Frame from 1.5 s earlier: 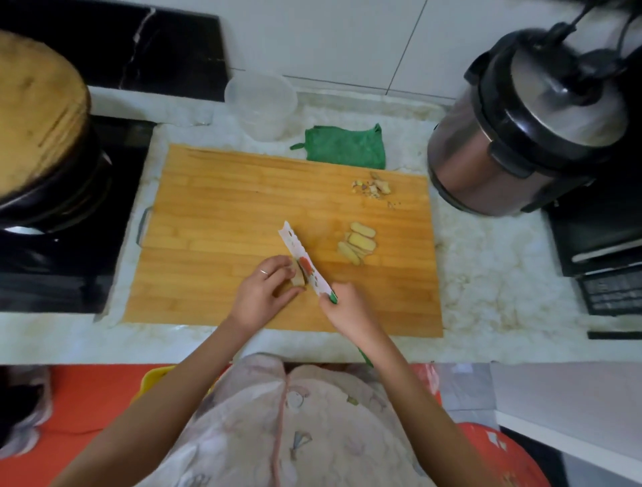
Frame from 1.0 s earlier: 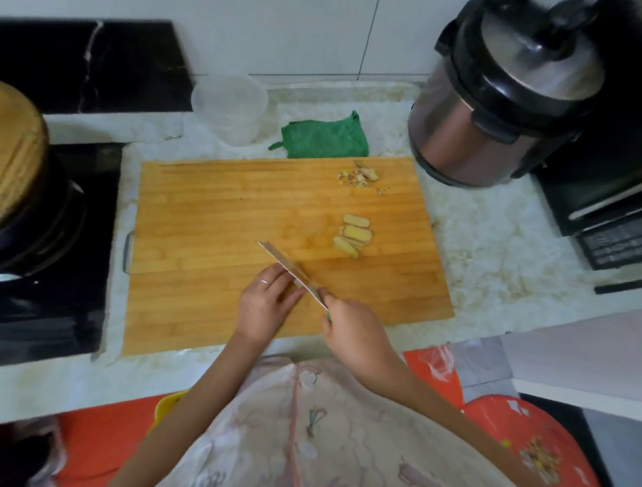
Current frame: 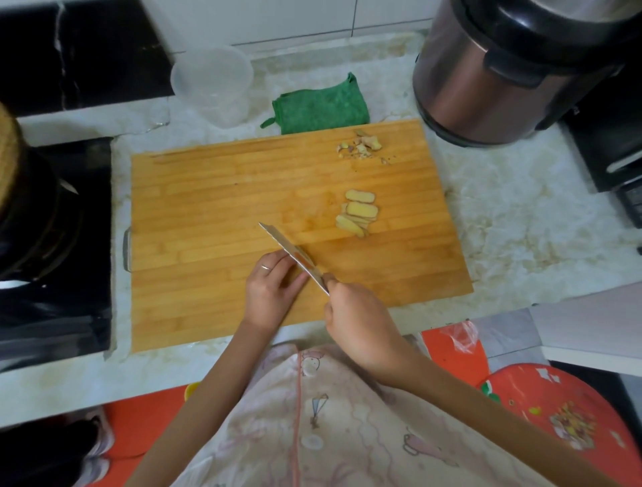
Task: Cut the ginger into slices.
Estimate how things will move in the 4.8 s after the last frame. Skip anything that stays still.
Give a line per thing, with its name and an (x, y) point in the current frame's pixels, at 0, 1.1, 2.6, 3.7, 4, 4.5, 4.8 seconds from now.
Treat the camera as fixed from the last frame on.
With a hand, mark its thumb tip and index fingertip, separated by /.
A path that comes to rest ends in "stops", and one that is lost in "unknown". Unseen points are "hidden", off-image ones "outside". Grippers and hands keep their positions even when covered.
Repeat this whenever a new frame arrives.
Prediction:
patterned knife with green handle: (303, 265) (304, 271) (325, 254) (311, 263) (312, 261) (302, 271) (300, 270)
left hand: (303, 260)/(293, 257) (303, 266)/(294, 258) (308, 261)/(296, 254) (294, 258)/(287, 248) (292, 261)/(284, 251) (294, 264)/(281, 256) (292, 269)/(279, 257)
right hand: (334, 290)/(321, 263) (329, 293)/(318, 263) (343, 282)/(332, 270) (329, 289)/(334, 299) (330, 285)/(328, 294) (329, 292)/(316, 261) (333, 292)/(317, 262)

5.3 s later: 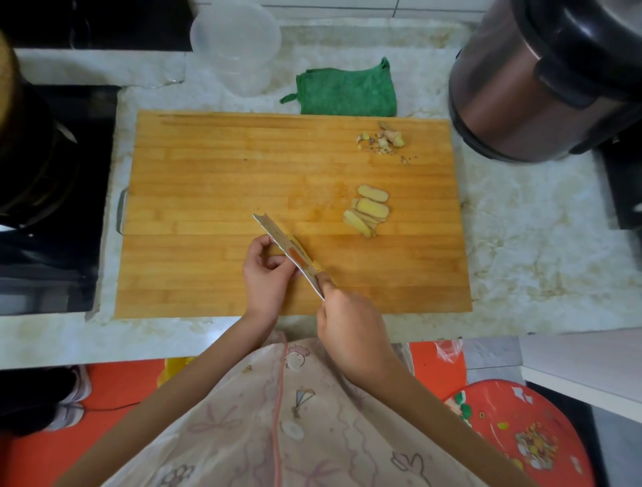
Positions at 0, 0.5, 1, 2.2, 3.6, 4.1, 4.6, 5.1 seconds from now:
patterned knife with green handle: (299, 263) (302, 265) (302, 264) (306, 256) (312, 256) (313, 258) (312, 255) (324, 268)
right hand: (328, 290)/(318, 255) (327, 290)/(317, 256) (325, 290)/(315, 259) (332, 286)/(324, 277) (330, 293)/(327, 292) (332, 294)/(331, 302) (327, 291)/(324, 289) (340, 300)/(335, 298)

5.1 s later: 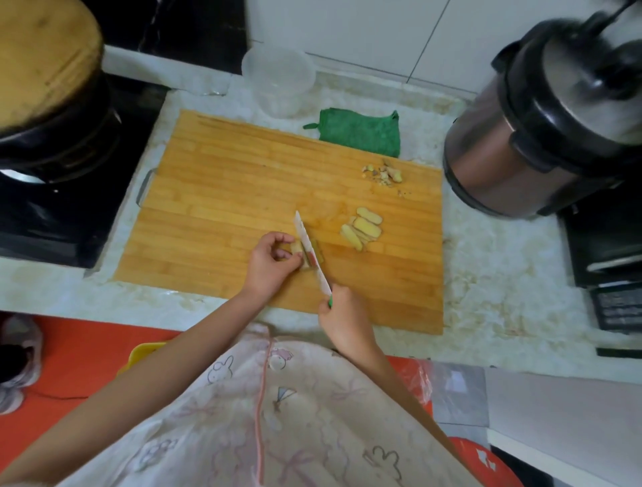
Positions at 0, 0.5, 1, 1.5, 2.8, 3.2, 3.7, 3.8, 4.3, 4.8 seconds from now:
patterned knife with green handle: (317, 266) (308, 245) (349, 246) (340, 262) (332, 260) (331, 258) (329, 267) stops
ginger chunk: (299, 252) (300, 255) (301, 256) (315, 252) stops
broad ginger slice: (317, 252) (310, 236) (341, 244) (350, 238) stops
left hand: (297, 256)/(290, 243) (297, 257)/(291, 244) (299, 254)/(292, 244) (316, 248)/(307, 240) stops
right hand: (327, 296)/(322, 296) (320, 280)/(317, 280) (361, 277)/(353, 272) (351, 291)/(349, 300) (339, 292)/(343, 304) (339, 289)/(340, 301) (341, 295)/(339, 272) stops

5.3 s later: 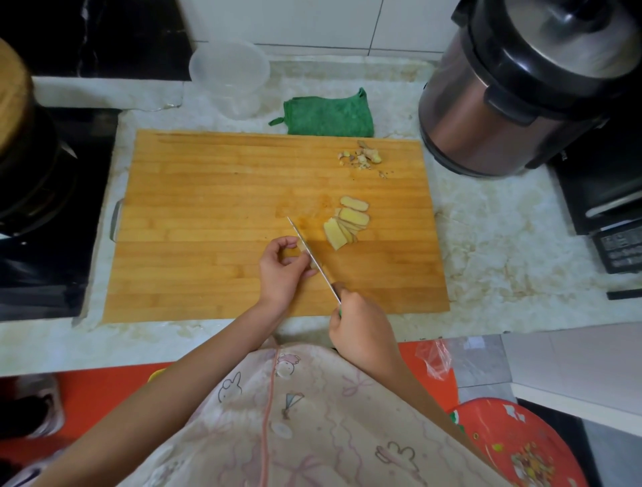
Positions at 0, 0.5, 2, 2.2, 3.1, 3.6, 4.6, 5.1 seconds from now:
patterned knife with green handle: (320, 268) (320, 261) (337, 236) (329, 253) (326, 259) (316, 268) (315, 264) (322, 259)
right hand: (340, 298)/(330, 274) (336, 291)/(327, 278) (353, 268)/(349, 271) (354, 278)/(344, 251) (340, 282)/(346, 301) (336, 293)/(327, 266) (336, 291)/(328, 270) (341, 291)/(334, 286)

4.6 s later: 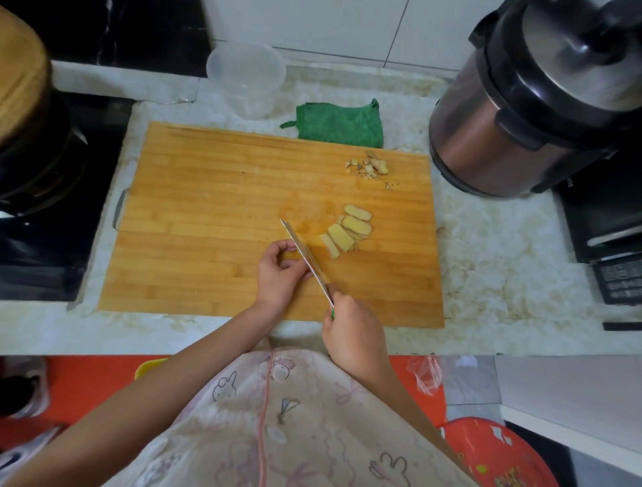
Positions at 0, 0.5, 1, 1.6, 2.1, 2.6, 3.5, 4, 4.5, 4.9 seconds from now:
patterned knife with green handle: (313, 270) (321, 265) (318, 258) (321, 265) (321, 267) (323, 266) stops
ginger chunk: (303, 258) (308, 256) (309, 258) (309, 260) (311, 261) (312, 261) stops
right hand: (332, 299)/(326, 277) (337, 299)/(331, 293) (333, 292)/(326, 291) (335, 300)/(331, 308) (334, 302)/(331, 310) (333, 302)/(328, 306) (333, 301)/(330, 305) (332, 299)/(327, 303) (330, 299)/(329, 301) (333, 304)/(330, 307)

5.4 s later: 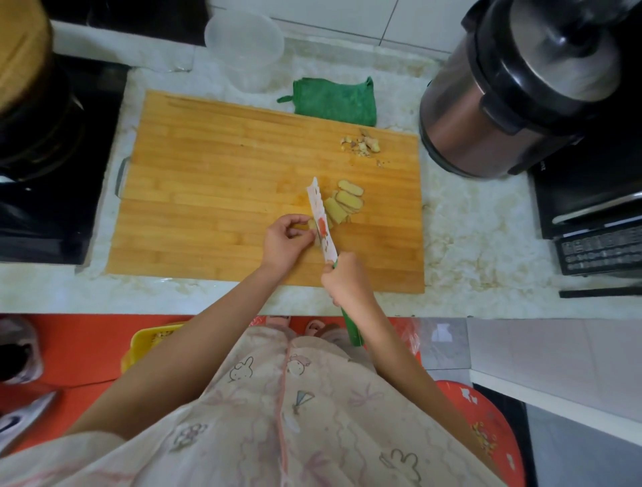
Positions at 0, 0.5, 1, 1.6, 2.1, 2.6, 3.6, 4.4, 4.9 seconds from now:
patterned knife with green handle: (324, 229) (325, 229) (322, 223) (318, 222) (334, 216) (328, 232) (325, 239) (322, 236) (322, 235)
broad ginger slice: hidden hidden (328, 228) (328, 228) (341, 223) stops
right hand: (327, 264)/(325, 268) (329, 265)/(328, 270) (325, 259)/(324, 262) (328, 257)/(321, 248) (347, 244)/(341, 251) (341, 260)/(345, 275) (345, 267)/(337, 256) stops

